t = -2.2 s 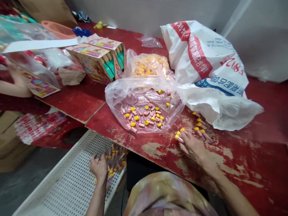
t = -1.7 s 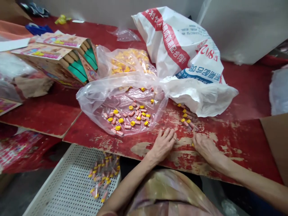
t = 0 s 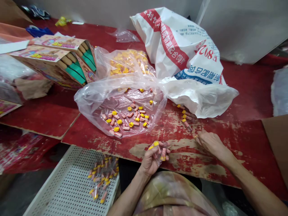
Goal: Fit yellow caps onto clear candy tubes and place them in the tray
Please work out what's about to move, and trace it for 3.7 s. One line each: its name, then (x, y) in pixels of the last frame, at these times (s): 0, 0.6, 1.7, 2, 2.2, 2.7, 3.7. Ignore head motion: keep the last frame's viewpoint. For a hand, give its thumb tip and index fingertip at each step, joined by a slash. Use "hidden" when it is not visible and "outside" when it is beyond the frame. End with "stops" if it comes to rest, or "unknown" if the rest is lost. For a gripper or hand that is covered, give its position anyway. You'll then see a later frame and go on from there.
bunch of yellow-capped candy tubes: (159, 151) (157, 150) (83, 201) (83, 190) hidden hidden hidden
bunch of yellow-capped candy tubes: hidden (182, 122) (182, 124) (182, 125) (178, 128) (161, 139) (154, 144)
left hand: (159, 146)/(162, 145) (159, 149)/(159, 143) (93, 186)/(92, 190) (91, 177)/(83, 184) (99, 165)/(94, 163) (169, 141)/(171, 136) (162, 143)/(161, 136)
right hand: (197, 137)/(200, 140) (167, 150)/(166, 145) unknown

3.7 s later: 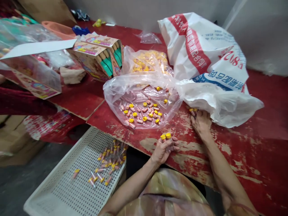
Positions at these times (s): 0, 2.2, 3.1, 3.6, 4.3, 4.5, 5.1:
clear candy tube with yellow cap: hidden hidden hidden hidden (185, 133) (185, 135) (178, 134)
left hand: (173, 140)/(172, 134) (133, 119)/(135, 116) (160, 90)/(158, 88) unknown

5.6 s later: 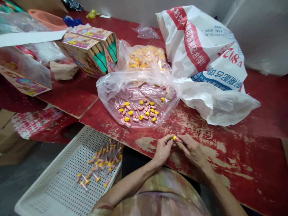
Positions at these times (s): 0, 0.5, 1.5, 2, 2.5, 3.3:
clear candy tube with yellow cap: (177, 139) (182, 135) (191, 126) stops
left hand: (176, 140)/(178, 136) (170, 140)/(176, 139) (167, 137)/(171, 136) (166, 140)/(171, 141) (164, 135)/(169, 134) (160, 85)/(158, 87)

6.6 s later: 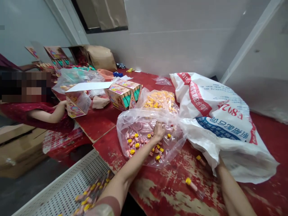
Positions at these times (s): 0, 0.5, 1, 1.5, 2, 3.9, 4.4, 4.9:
clear candy tube with yellow cap: hidden hidden (166, 159) (198, 192) (193, 199) (184, 190) (184, 190) hidden
clear candy tube with yellow cap: hidden hidden hidden hidden hidden hidden (180, 152) (184, 178)
left hand: (165, 124)/(166, 123) (167, 125)/(167, 127) (166, 161)/(164, 156) (196, 193)/(188, 181) (186, 198)/(188, 208) (168, 130)/(169, 131) (178, 154)/(181, 151) (182, 181)/(189, 177)

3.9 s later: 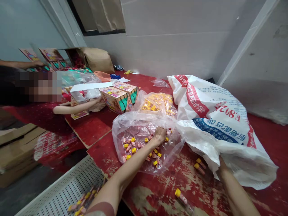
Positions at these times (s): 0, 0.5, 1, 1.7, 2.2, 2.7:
clear candy tube with yellow cap: (182, 197) (182, 197) hidden hidden hidden (204, 209)
clear candy tube with yellow cap: hidden (177, 156) (181, 184) (194, 199) (196, 201) (191, 197)
left hand: (165, 134)/(167, 134) (175, 160)/(179, 157) (180, 189)/(187, 184) (190, 201)/(187, 188) (185, 197)/(190, 193) (185, 195)/(189, 187)

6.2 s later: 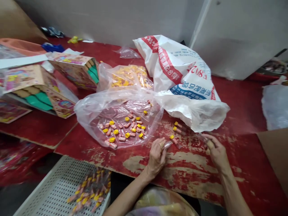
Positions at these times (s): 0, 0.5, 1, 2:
clear candy tube with yellow cap: (167, 145) (166, 155) stops
clear candy tube with yellow cap: (204, 139) (187, 147) (186, 145) (187, 151)
left hand: (165, 148)/(168, 141) (147, 106)/(148, 105) (152, 104)/(150, 104) (185, 154)/(187, 145)
right hand: (206, 141)/(203, 136) (187, 148)/(185, 142) (185, 146)/(183, 142) (186, 153)/(185, 146)

